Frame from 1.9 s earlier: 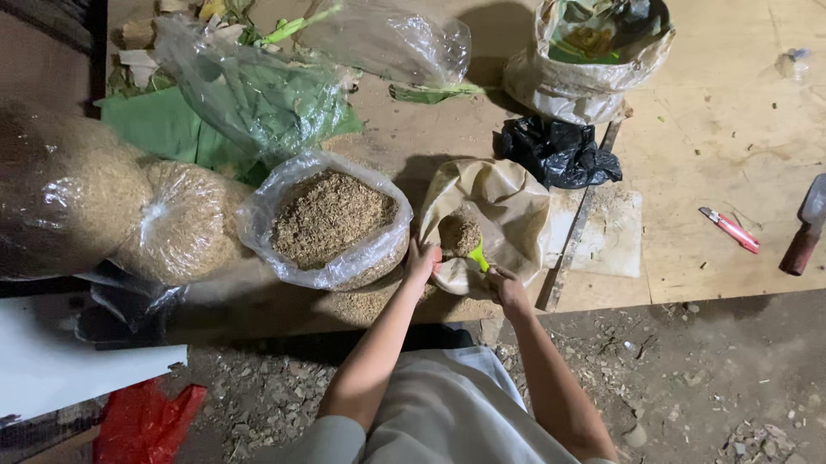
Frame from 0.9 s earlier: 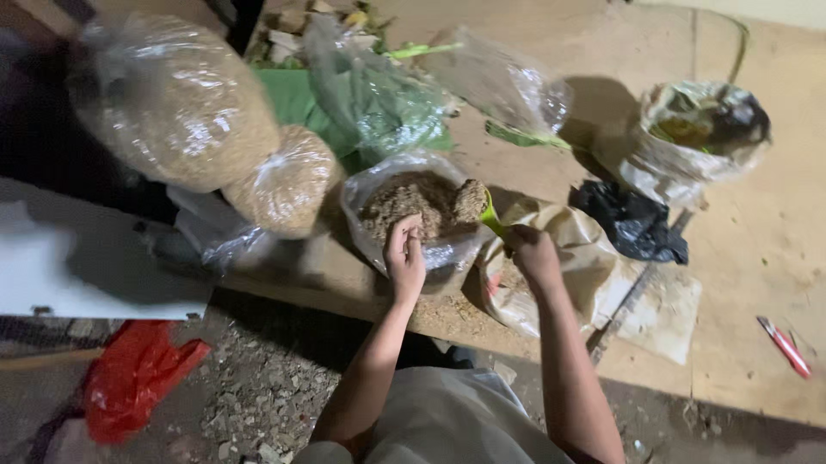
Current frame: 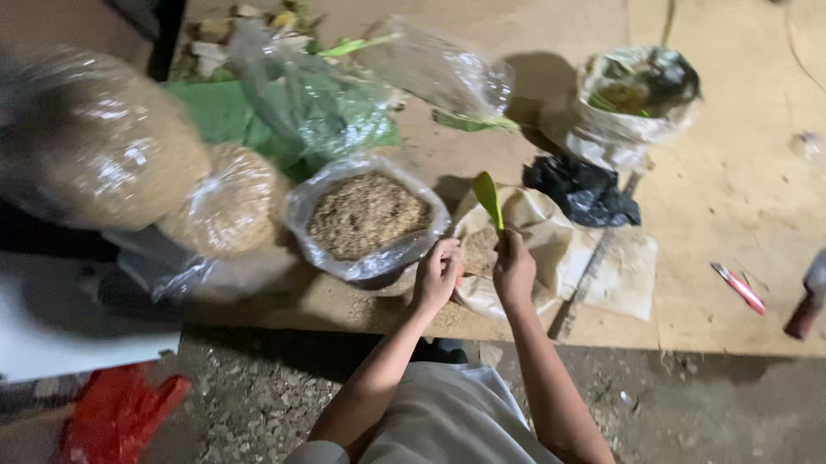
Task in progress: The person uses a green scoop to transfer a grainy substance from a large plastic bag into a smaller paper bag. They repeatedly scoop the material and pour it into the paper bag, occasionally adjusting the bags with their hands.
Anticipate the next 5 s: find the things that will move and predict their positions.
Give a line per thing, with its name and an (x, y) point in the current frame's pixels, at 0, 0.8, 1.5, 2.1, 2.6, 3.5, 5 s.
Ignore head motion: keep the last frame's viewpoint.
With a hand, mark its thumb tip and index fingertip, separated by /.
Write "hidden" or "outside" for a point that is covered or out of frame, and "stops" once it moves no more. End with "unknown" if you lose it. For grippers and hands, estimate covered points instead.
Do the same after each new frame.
green plastic scoop: (490, 204) (503, 279) (498, 270) (477, 228) (396, 195) (527, 263) (512, 257)
left hand: (453, 258)/(455, 243) (472, 265)/(469, 252) (464, 261)/(449, 237) (451, 269)/(447, 243) (441, 276)/(441, 256) (467, 249)/(444, 235) (464, 269)/(447, 241)
right hand: (505, 243)/(504, 232) (515, 301)/(516, 291) (509, 280)/(502, 275) (501, 244)/(494, 245) (425, 227)/(410, 205) (523, 288)/(540, 282) (531, 281)/(525, 273)

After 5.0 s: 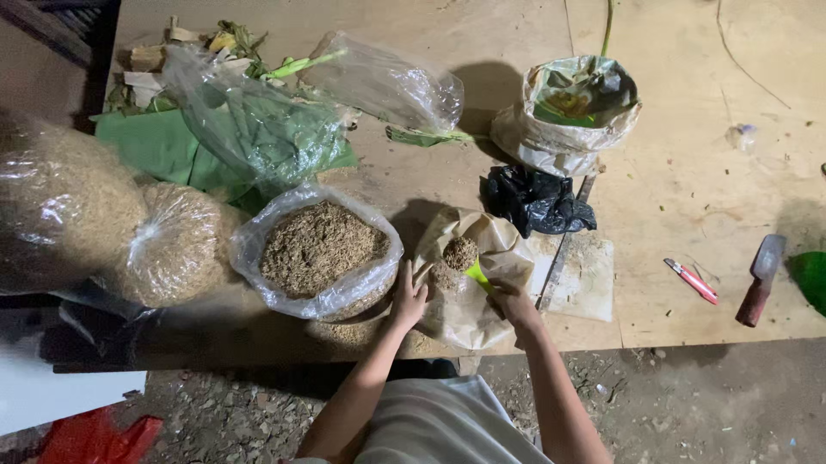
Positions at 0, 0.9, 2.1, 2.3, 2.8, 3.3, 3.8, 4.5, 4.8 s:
green plastic scoop: (472, 268) (356, 215) (493, 241) (501, 244) (486, 234) (478, 250) (471, 261) (458, 264) (459, 269)
beige paper bag: (472, 277) (462, 265) (482, 232) (482, 232) (470, 237) (460, 248) (465, 246) (483, 243) (490, 234)
left hand: (426, 284)/(407, 257) (404, 300)/(389, 276) (415, 267)/(420, 263) (416, 268)/(421, 260) (423, 265)/(406, 251) (417, 268)/(408, 264) (419, 280)/(417, 276) (436, 268)/(432, 266) (451, 261)/(448, 264)
right hand: (492, 292)/(486, 283) (400, 263)/(388, 227) (517, 283)/(514, 273) (528, 280)/(533, 274) (524, 269)/(517, 260) (509, 290)/(508, 286) (497, 287)/(495, 284) (472, 284)/(472, 286) (466, 283)/(464, 289)

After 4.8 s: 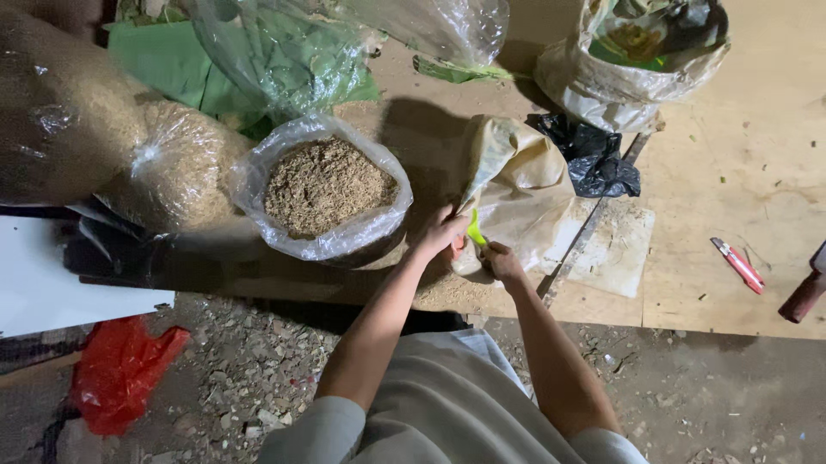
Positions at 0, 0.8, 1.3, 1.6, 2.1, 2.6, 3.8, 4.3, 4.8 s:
green plastic scoop: (475, 229) (476, 234) (493, 204) (428, 165) (377, 155) (502, 219) (465, 120) stops
beige paper bag: (512, 196) (488, 212) (464, 218) (452, 216) (452, 216) (470, 222) (489, 157) (486, 121) (475, 110)
open clear plastic bag of grain: (324, 189) (324, 189) (324, 189) (324, 189) (324, 189) (324, 189) (324, 189) (324, 189) (343, 166)
left hand: (466, 220)/(464, 224) (440, 216)/(439, 212) (422, 235)/(411, 214) (401, 238)/(406, 225) (387, 245)/(394, 225) (431, 243)/(412, 212) (442, 164)/(420, 135) (476, 155)/(448, 121) (342, 113)/(325, 87)
right hand: (482, 244)/(478, 250) (484, 255)/(482, 261) (499, 229)/(493, 238) (431, 197)/(426, 197) (373, 202)/(371, 193) (502, 258)/(505, 253) (545, 186)/(545, 185) (523, 177)/(521, 172) (432, 152)/(425, 156)

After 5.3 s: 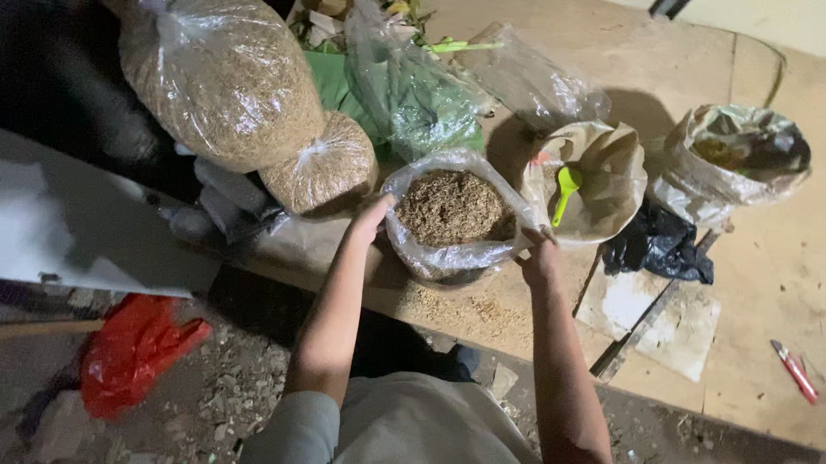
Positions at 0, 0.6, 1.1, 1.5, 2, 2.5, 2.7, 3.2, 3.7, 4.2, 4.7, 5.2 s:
open clear plastic bag of grain: (453, 215) (451, 226) (465, 234) (468, 243) (468, 242) (462, 239) (460, 237) (457, 237) (456, 232) (465, 232) (445, 230) (453, 233)
left hand: (394, 199)/(395, 200) (382, 200)/(381, 204) (374, 179)/(367, 181) (305, 152)/(301, 164) (370, 185)/(369, 168) (328, 202)/(327, 182) (383, 193)/(364, 140) (479, 190)/(469, 196) (473, 188)/(459, 196) (486, 194)/(479, 184) (449, 189)/(443, 200) (456, 247)/(461, 208)
right hand: (530, 232)/(537, 223) (547, 217)/(545, 222) (619, 177)/(611, 172) (613, 168)/(611, 162) (630, 160)/(624, 157) (648, 156)/(637, 149) (636, 155)/(625, 148) (555, 238)/(576, 161) (488, 203)/(520, 151) (503, 204)/(498, 201) (465, 205)/(464, 192) (490, 213)/(500, 216)

